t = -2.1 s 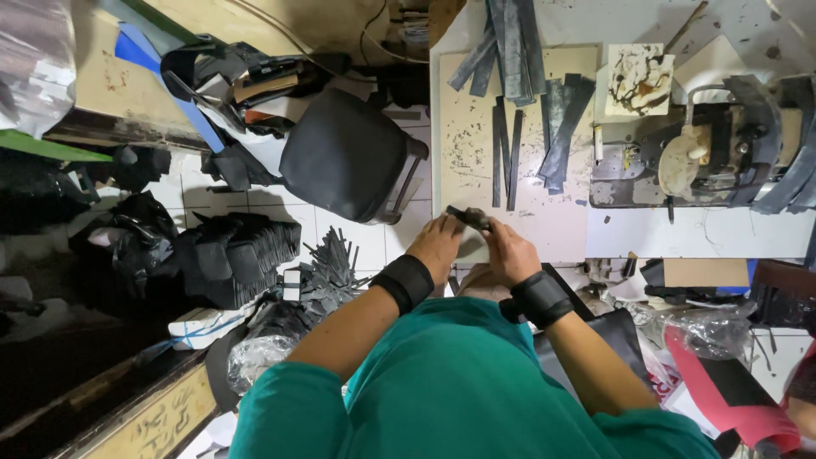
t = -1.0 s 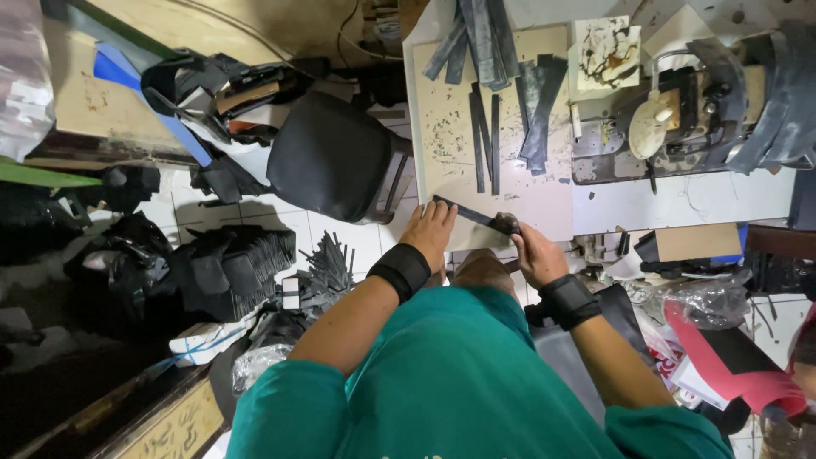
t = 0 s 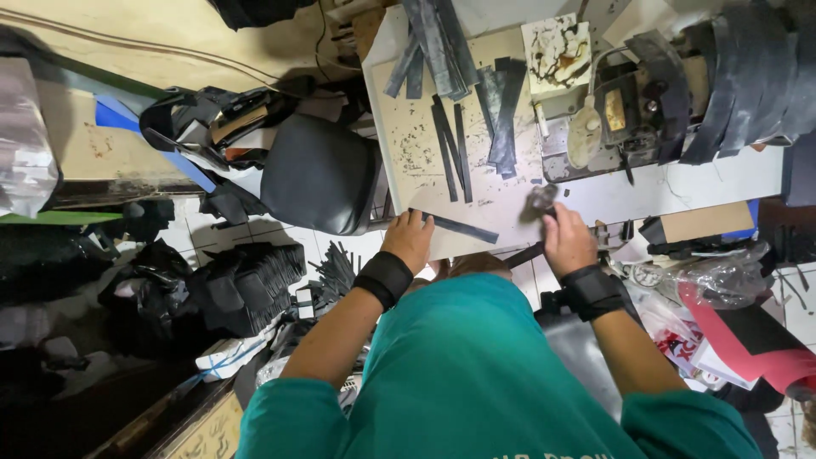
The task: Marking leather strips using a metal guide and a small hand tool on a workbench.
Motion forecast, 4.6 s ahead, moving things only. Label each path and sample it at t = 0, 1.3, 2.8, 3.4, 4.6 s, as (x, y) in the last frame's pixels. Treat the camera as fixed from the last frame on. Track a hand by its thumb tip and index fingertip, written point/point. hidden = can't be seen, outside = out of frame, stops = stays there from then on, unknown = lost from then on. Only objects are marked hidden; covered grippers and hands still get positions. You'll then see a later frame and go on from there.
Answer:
hammer with dark handle: (548, 215) (574, 205) (594, 202) (585, 211) (585, 211)
left hand: (426, 245)/(430, 220) (445, 240)/(456, 227) (439, 251)/(458, 227) (448, 245)/(462, 218) (434, 226)/(434, 228)
right hand: (545, 218)/(553, 204) (569, 211)/(589, 196) (592, 206)/(605, 189) (485, 222)/(490, 223) (463, 233)/(457, 229)

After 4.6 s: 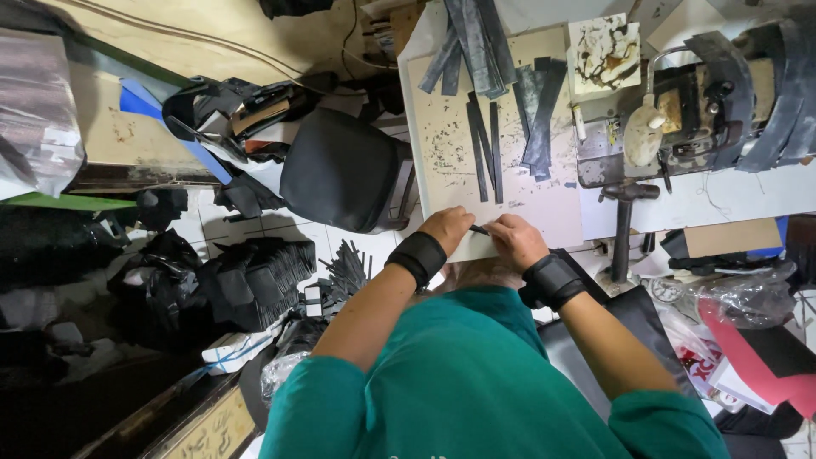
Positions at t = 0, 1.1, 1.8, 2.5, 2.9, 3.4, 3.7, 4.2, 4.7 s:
left hand: (465, 226)/(464, 228) (462, 228)/(458, 231) (459, 240)/(467, 230) (454, 243)/(470, 221) (453, 243)/(469, 220) (452, 244)/(469, 219) (452, 244)/(468, 218) (445, 240)/(455, 218) (451, 249)/(467, 216)
right hand: (494, 235)/(488, 230) (493, 240)/(478, 224) (493, 236)/(474, 222) (489, 240)/(476, 225) (489, 253)/(484, 229) (491, 249)/(480, 227) (496, 245)/(479, 223) (485, 236)/(474, 225) (486, 240)/(477, 225)

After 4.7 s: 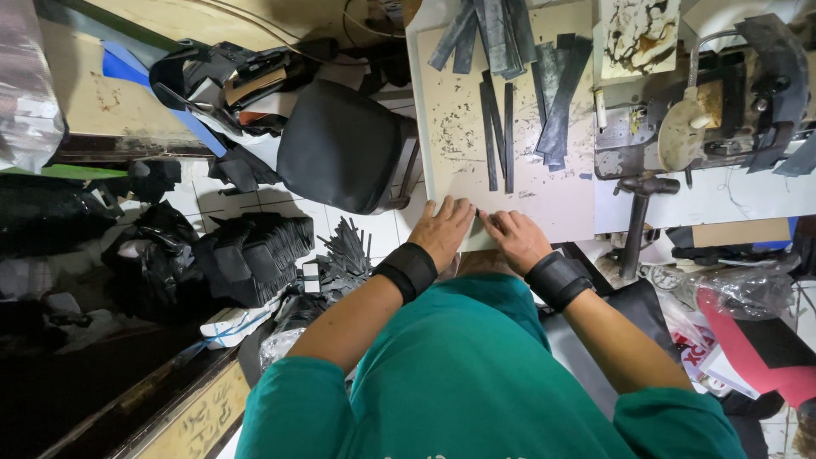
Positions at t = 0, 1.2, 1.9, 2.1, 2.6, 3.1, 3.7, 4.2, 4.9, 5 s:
right hand: (493, 233)/(484, 218) (499, 238)/(480, 212) (493, 250)/(491, 218) (494, 245)/(490, 218) (501, 241)/(488, 217) (496, 250)/(488, 216) (496, 237)/(488, 218) stops

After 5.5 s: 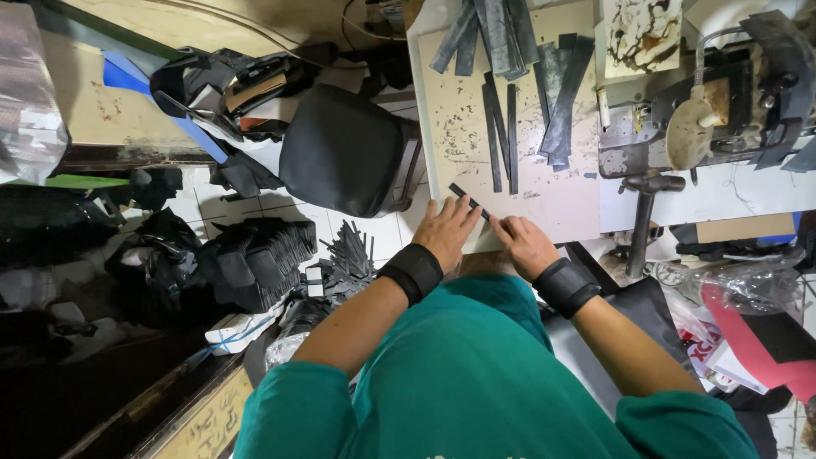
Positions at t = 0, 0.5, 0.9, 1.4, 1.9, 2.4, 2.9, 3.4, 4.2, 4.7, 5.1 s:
black leather strip: (485, 214) (484, 213) (483, 213) (480, 211) (481, 212) (483, 211) (471, 203) stops

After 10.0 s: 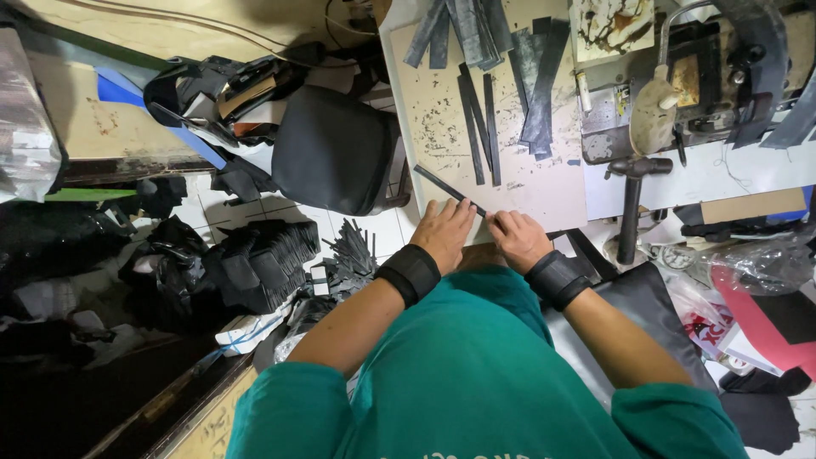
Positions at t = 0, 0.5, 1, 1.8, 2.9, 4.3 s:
right hand: (493, 230)/(493, 222) (496, 233)/(490, 219) (496, 233)/(488, 218) (498, 231)/(497, 224) (508, 238)/(501, 228) (509, 242)/(496, 222)

